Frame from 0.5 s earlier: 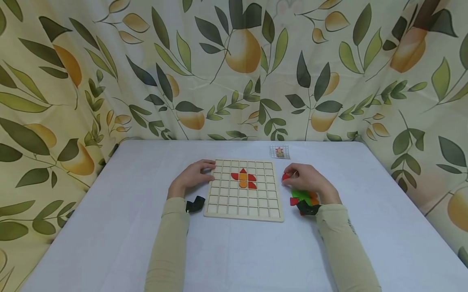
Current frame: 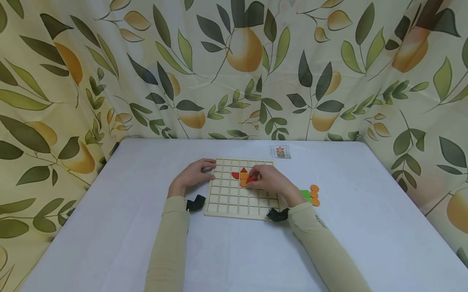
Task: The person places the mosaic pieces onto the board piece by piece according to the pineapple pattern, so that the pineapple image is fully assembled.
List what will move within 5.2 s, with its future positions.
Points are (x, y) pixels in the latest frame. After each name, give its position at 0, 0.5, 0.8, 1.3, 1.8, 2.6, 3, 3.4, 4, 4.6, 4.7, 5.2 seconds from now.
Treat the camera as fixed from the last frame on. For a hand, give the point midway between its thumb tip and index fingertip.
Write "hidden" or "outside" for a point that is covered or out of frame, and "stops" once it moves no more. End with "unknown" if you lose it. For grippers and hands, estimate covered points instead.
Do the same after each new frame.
red quarter-circle piece: (250, 180) (235, 182) stops
green square piece: (296, 193) (296, 193) (296, 193) (296, 193) (296, 193) (296, 193) (296, 193) (296, 193) (296, 187) (292, 183) (288, 181) (259, 181)
right hand: (257, 181) (242, 182) (241, 183) (242, 183) (242, 184) (261, 175) (297, 174) (305, 189) (302, 188) (299, 184) (295, 182) (266, 182)

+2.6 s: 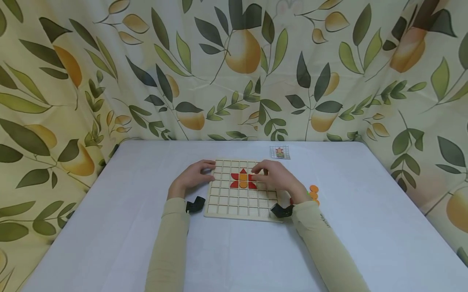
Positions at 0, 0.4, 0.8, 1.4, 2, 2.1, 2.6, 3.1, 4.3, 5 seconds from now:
green square piece: (295, 194) (295, 194) (295, 194) (295, 188) (291, 184) (288, 182) (258, 182) (243, 191) stops
right hand: (261, 175) (296, 174) (304, 190) (302, 188) (298, 184) (295, 183) (265, 182) (251, 192) (292, 176) (320, 187)

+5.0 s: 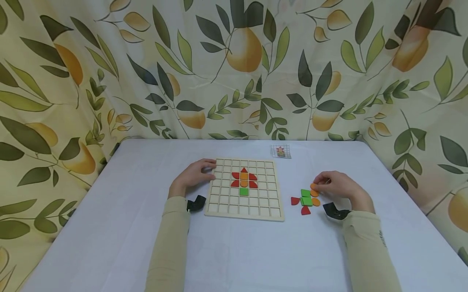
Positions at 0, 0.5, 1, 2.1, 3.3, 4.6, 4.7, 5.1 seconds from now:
orange round piece: (314, 187) (310, 184) (310, 182) (236, 189) stops
orange round piece: (314, 193) (314, 193) (314, 193) (314, 193) (314, 193) (299, 180) (286, 181) (257, 190)
right hand: (321, 187) (316, 184) (315, 184) (242, 190) (318, 177) (304, 182) (293, 182) (265, 191)

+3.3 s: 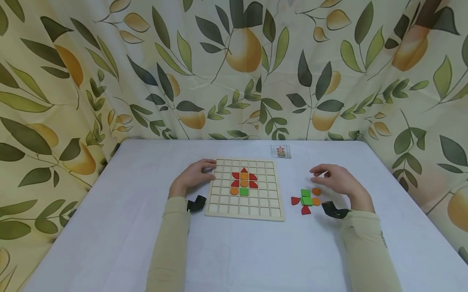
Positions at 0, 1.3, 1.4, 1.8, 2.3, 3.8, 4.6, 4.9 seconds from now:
orange round piece: (316, 191) (299, 180) (286, 181) (257, 190) (255, 191) stops
right hand: (318, 177) (304, 182) (293, 182) (265, 191) (262, 192) (312, 189) (312, 187) (316, 187)

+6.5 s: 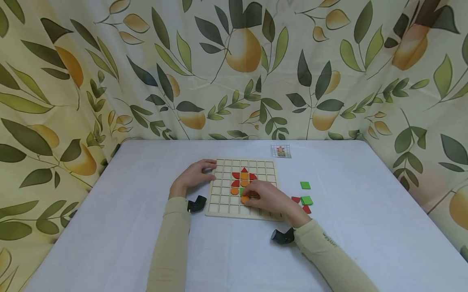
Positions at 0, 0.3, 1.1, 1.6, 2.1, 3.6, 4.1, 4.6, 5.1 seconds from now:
green square piece: (306, 185) (306, 185) (306, 185) (304, 185) (276, 181) (235, 199) stops
right hand: (251, 200) (250, 201) (315, 186) (312, 186) (282, 183) (242, 201) (268, 186) (311, 193) (314, 195)

